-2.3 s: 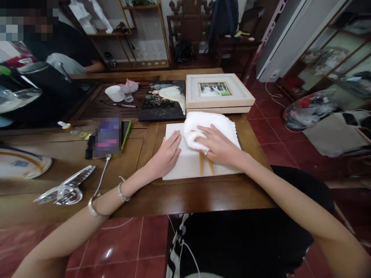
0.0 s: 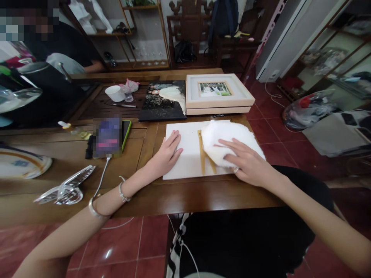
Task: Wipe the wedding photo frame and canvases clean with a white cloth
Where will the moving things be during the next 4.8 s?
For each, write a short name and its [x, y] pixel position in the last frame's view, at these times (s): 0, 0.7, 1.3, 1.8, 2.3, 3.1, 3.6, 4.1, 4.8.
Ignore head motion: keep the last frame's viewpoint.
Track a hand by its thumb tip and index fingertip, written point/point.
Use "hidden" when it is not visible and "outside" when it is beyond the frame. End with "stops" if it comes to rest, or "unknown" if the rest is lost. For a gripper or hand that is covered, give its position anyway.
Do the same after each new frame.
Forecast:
white fluffy cloth: [231, 144] [244, 166] [229, 126] [237, 151] [238, 139] [206, 134] [234, 129] [222, 129] [209, 133]
right hand: [233, 163]/[220, 162] [247, 191]/[233, 192] [228, 141]/[217, 137] [239, 172]/[227, 171] [233, 156]/[224, 156] [202, 152]/[190, 148] [233, 143]/[225, 143] [212, 141]/[207, 142] [209, 151]/[197, 149]

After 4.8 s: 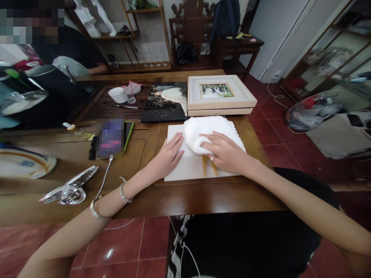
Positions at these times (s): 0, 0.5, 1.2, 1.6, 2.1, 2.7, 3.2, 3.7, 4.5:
white fluffy cloth: [212, 135] [217, 167] [210, 149] [212, 162] [209, 133] [212, 169] [217, 132] [230, 161] [228, 131]
right hand: [211, 154]/[199, 151] [219, 193]/[205, 192] [206, 172]/[193, 168] [211, 189]/[197, 186] [204, 153]/[190, 147] [220, 196]/[204, 200] [222, 148]/[207, 146] [238, 185]/[221, 186] [226, 147]/[217, 145]

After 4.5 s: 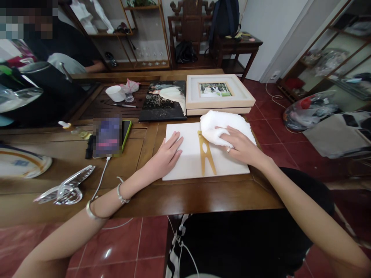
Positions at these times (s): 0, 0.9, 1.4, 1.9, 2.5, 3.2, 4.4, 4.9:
white fluffy cloth: [226, 130] [238, 161] [222, 131] [229, 164] [218, 134] [220, 168] [214, 158] [211, 155]
right hand: [224, 145]/[215, 144] [252, 185]/[233, 186] [210, 141]/[208, 144] [232, 185]/[215, 188] [211, 148]/[204, 147] [219, 193]/[203, 191] [203, 182]/[193, 177] [206, 177]/[193, 171]

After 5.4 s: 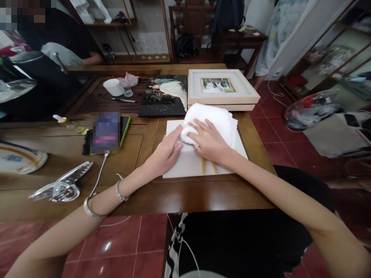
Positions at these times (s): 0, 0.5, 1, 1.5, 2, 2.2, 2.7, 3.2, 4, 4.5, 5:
white fluffy cloth: [209, 125] [209, 168] [218, 131] [207, 121] [241, 125] [243, 134] [246, 162] [235, 126] [251, 169] [246, 162] [235, 127]
left hand: [182, 145]/[184, 128] [180, 142]/[185, 129] [182, 148]/[187, 136] stops
right hand: [196, 142]/[187, 135] [208, 197]/[195, 198] [215, 146]/[209, 148] [196, 127]/[201, 132] [233, 128]/[239, 135] [236, 146]/[236, 152] [248, 179]/[237, 178] [223, 136]/[224, 138] [260, 196]/[255, 202] [247, 184]/[246, 190] [226, 143]/[221, 144]

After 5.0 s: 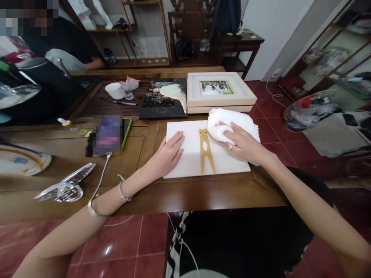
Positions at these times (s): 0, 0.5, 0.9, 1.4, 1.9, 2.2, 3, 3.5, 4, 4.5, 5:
white fluffy cloth: [232, 128] [247, 171] [237, 148] [230, 127] [245, 165] [245, 163] [229, 138] [232, 159] [220, 125] [228, 158] [223, 155]
right hand: [225, 143]/[220, 144] [250, 196]/[242, 201] [232, 163]/[225, 165] [219, 135]/[218, 138] [246, 189]/[239, 194] [241, 181]/[233, 181] [221, 155]/[218, 159] [232, 180]/[228, 185] [207, 130]/[211, 135] [220, 181]/[211, 181] [219, 173]/[210, 175]

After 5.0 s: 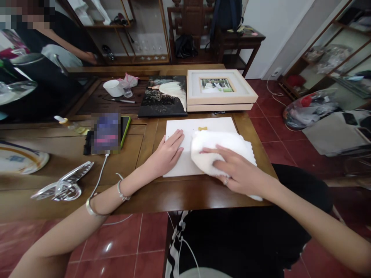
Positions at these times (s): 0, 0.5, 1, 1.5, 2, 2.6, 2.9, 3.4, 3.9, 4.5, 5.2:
white fluffy cloth: [223, 154] [214, 123] [220, 172] [218, 131] [200, 137] [219, 163] [217, 126] [197, 122] [242, 117] [237, 138] [236, 139]
left hand: [182, 149]/[186, 136] [183, 148]/[187, 135] [183, 148]/[188, 136] [183, 148]/[187, 136] [179, 139]/[182, 121] [183, 147]/[191, 142] [183, 148]/[190, 141] [182, 148]/[191, 142] [182, 148]/[190, 142] [184, 149]/[188, 137] [184, 149]/[188, 137]
right hand: [219, 172]/[210, 173] [201, 131]/[197, 131] [210, 201]/[201, 194] [208, 145]/[200, 140] [190, 162]/[181, 158] [227, 185]/[213, 191] [220, 142]/[207, 135] [199, 133]/[185, 133] [246, 128]/[231, 127] [237, 159]/[227, 159] [235, 157]/[228, 158]

